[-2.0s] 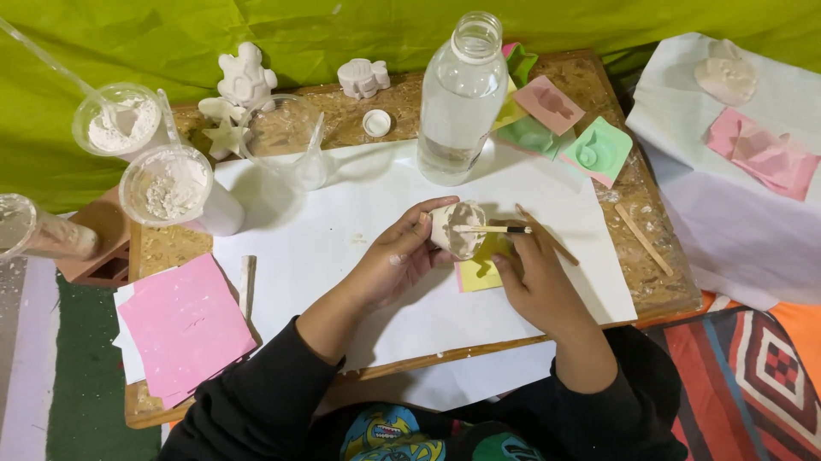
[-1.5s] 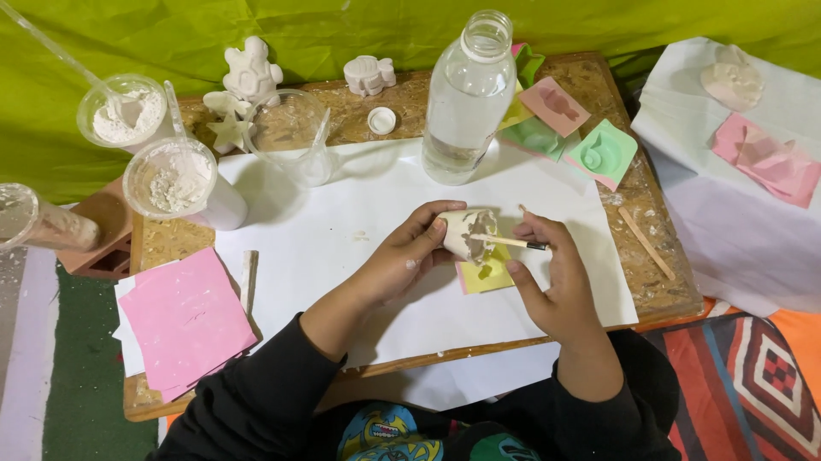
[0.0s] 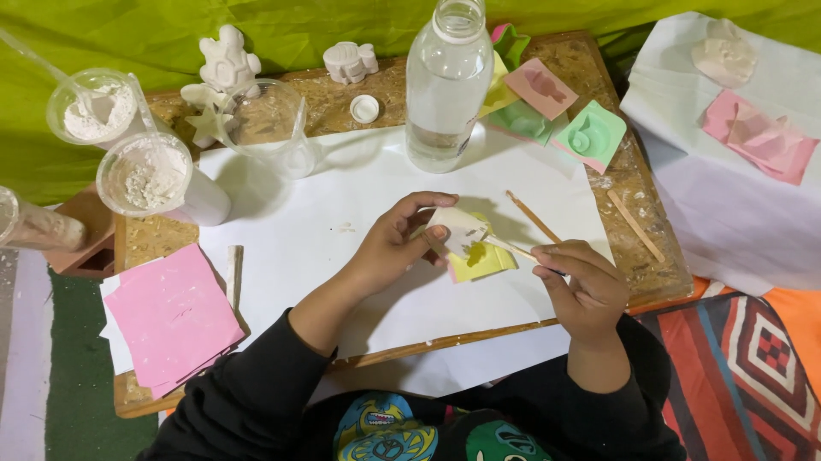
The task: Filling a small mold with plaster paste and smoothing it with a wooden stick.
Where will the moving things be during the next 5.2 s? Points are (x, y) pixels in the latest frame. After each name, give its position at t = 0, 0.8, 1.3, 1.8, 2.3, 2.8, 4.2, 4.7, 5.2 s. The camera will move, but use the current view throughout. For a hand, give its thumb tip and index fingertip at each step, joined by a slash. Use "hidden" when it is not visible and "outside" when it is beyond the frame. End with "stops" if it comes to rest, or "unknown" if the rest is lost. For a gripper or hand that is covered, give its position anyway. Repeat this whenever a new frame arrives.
black-tipped wooden stick: (518, 251) (526, 252) (516, 256) (516, 259) (519, 257) (505, 251) (498, 253) (504, 257) (507, 254)
left hand: (442, 228)/(451, 205) (460, 233)/(465, 208) (457, 233)/(464, 211) (456, 232)/(463, 210) (455, 232)/(462, 209) (453, 231)/(461, 208) (453, 231)/(459, 208) (449, 227)/(453, 205) (440, 222)/(444, 202)
right hand: (536, 265)/(538, 258) (535, 262)/(538, 255) (525, 264)/(524, 263) (528, 269)/(526, 268) (534, 268)/(534, 269) (511, 261)/(507, 261) (510, 259)/(502, 262) (521, 264)/(518, 265) (531, 264)/(531, 265)

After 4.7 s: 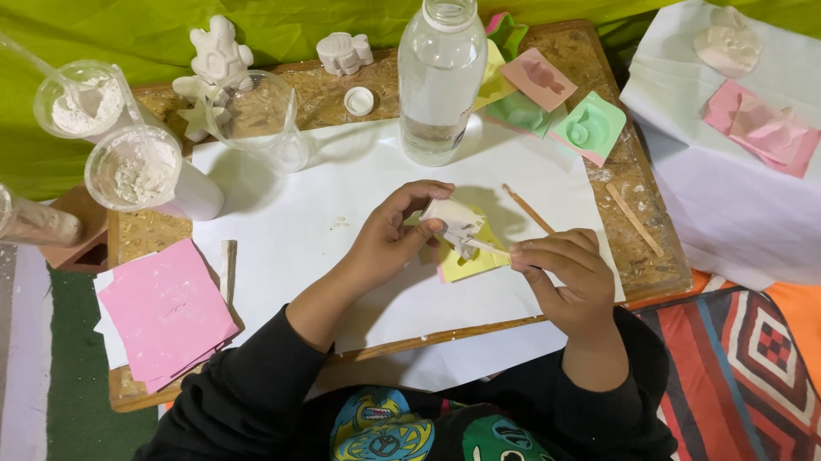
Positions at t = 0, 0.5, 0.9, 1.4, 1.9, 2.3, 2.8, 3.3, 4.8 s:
black-tipped wooden stick: (498, 251) (501, 247) (498, 254) (492, 253) (492, 258) (510, 254) (496, 234) (497, 233) (495, 240)
left hand: (442, 220)/(446, 198) (433, 215)/(438, 195) (433, 215)/(438, 195) (434, 216)/(439, 196) (434, 216)/(441, 197) (432, 213)/(437, 194) (426, 210)/(433, 190) (426, 210)/(430, 188) (435, 224)/(442, 204)
right hand: (515, 258)/(512, 259) (525, 258)/(525, 259) (520, 261)/(517, 264) (503, 259)/(501, 254) (505, 264)/(501, 256) (534, 267)/(535, 259) (502, 241)/(502, 235) (515, 238)/(508, 235) (510, 244)/(497, 246)

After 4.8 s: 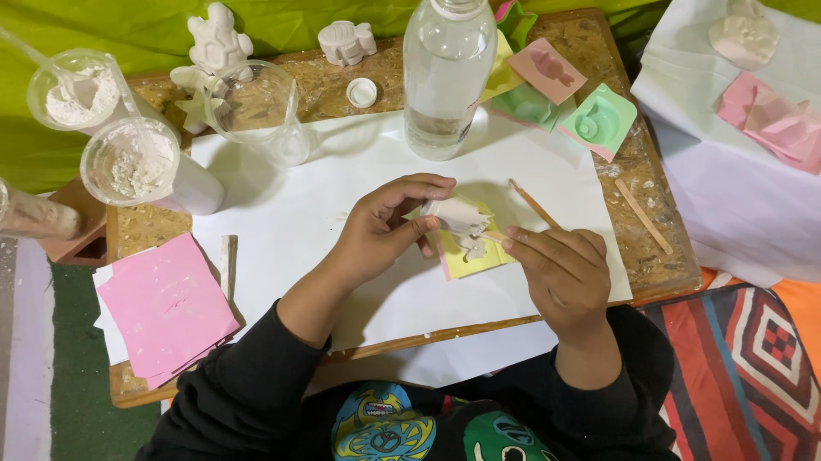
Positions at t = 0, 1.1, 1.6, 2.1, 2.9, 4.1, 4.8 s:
small plaster-coated mixing cup: (457, 218) (440, 196) (434, 188) (431, 183) (439, 193) stops
left hand: (439, 220)/(447, 200) (415, 197)/(421, 176) (406, 183)/(412, 162) (395, 179)/(408, 161) (408, 184)/(421, 169) stops
right hand: (516, 241)/(503, 243) (534, 246)/(522, 251) (532, 251)/(523, 256) (519, 252)/(513, 261) (520, 256)/(532, 256) (509, 256)/(514, 252) (503, 252)/(513, 243)

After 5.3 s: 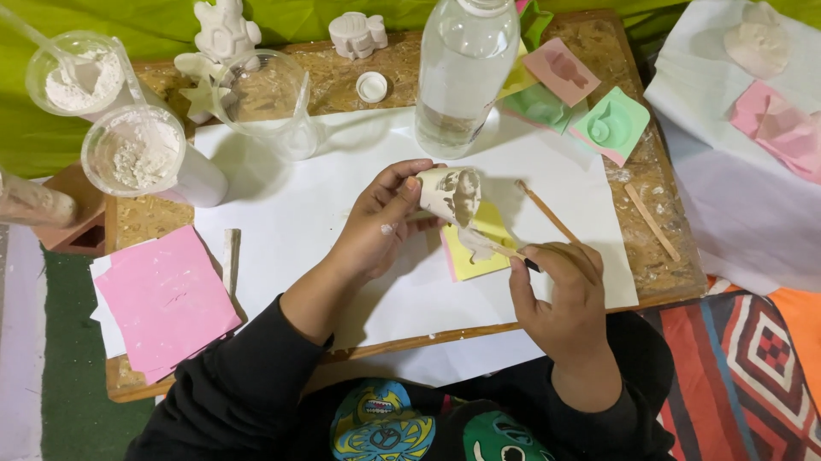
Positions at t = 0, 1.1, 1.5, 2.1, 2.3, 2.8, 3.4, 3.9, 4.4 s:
small plaster-coated mixing cup: (449, 193) (447, 195) (445, 195) (445, 199) (445, 201) (448, 207) (457, 213) (460, 219) (461, 221)
left hand: (417, 178)/(431, 165) (413, 181)/(427, 168) (410, 177)/(426, 165) (412, 179)/(428, 166) (411, 179)/(429, 167) (415, 183)/(434, 172) (425, 189)/(444, 176) (434, 197)/(449, 179) (432, 197)/(449, 179)
right hand: (516, 260)/(529, 250) (515, 258)/(526, 249) (522, 258)/(533, 252) (526, 262)/(540, 255) (536, 261)/(555, 256) (527, 257)/(542, 246) (541, 267)/(554, 276) (526, 250)/(507, 251) (537, 247)/(512, 244)

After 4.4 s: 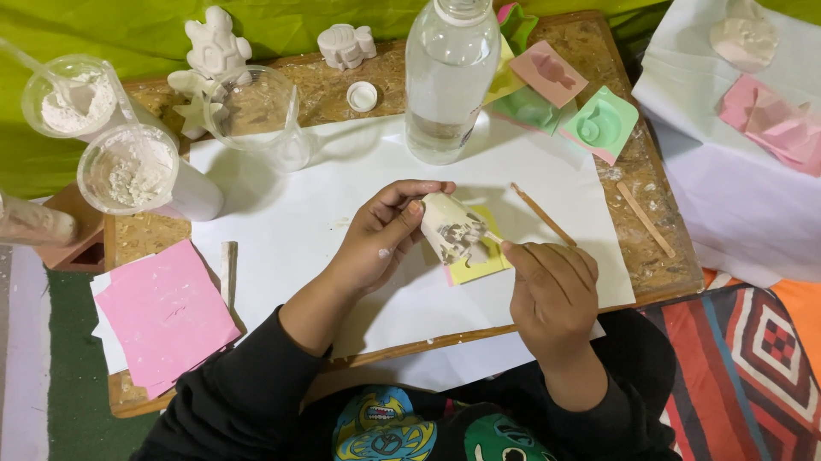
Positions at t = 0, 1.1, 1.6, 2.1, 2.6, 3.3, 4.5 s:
small plaster-coated mixing cup: (452, 225) (454, 222) (456, 217) (463, 220) (459, 214) (450, 209) (409, 192)
black-tipped wooden stick: (495, 239) (499, 244) (499, 238) (511, 239) (514, 238) (513, 243) (508, 242)
left hand: (422, 203)/(438, 184) (424, 202)/(436, 186) (426, 204)/(432, 185) (444, 213)/(446, 193) (434, 207)/(438, 190) (426, 201)/(429, 185) (420, 216)/(405, 183)
right hand: (527, 249)/(502, 246) (525, 251)/(502, 256) (530, 245)/(510, 244) (541, 242)/(521, 244) (547, 242)/(526, 246) (558, 246)/(540, 251) (539, 253)/(535, 252)

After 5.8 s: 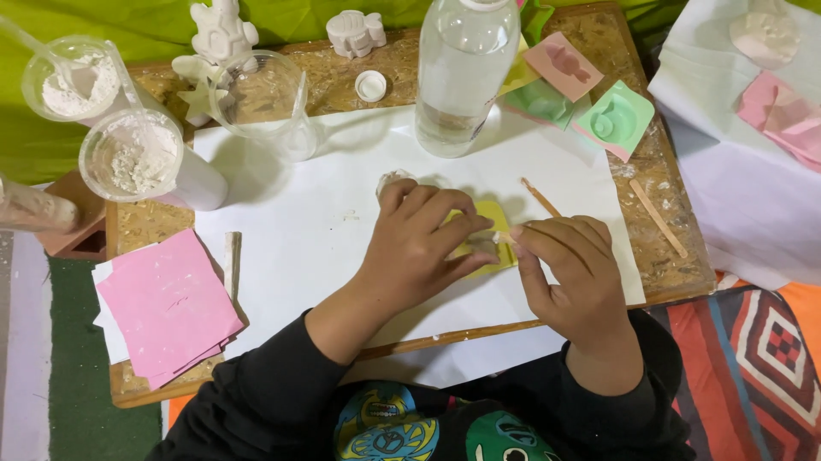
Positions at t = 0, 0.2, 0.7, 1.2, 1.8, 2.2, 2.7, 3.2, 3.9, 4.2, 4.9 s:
black-tipped wooden stick: (503, 237) (497, 234) (495, 234) (480, 222) (479, 220) (474, 217) (464, 216) (467, 218) (456, 215) (447, 209) (460, 219)
plain wooden craft stick: (543, 200) (543, 200) (543, 200) (550, 214) (508, 233) (503, 234) (516, 237) (508, 239) (519, 243) (511, 246) (523, 247)
left hand: (499, 256)/(484, 223) (500, 242)/(493, 233) (491, 233)/(488, 227) (483, 229)/(482, 218) (485, 228)/(480, 218) (479, 225)/(475, 218) (469, 220)/(454, 220) (472, 224)/(457, 227) (449, 210)/(443, 210) (437, 205)/(430, 204) (450, 215)/(438, 218)
right hand: (519, 239)/(513, 234) (509, 243)/(499, 238) (578, 210)/(582, 204) (567, 220)/(569, 222) (536, 231)/(536, 234) (533, 237)/(533, 238) (546, 241)/(549, 247) (538, 245)/(540, 256) (543, 248)/(543, 254) (534, 255)/(536, 259) (548, 259)/(551, 267)

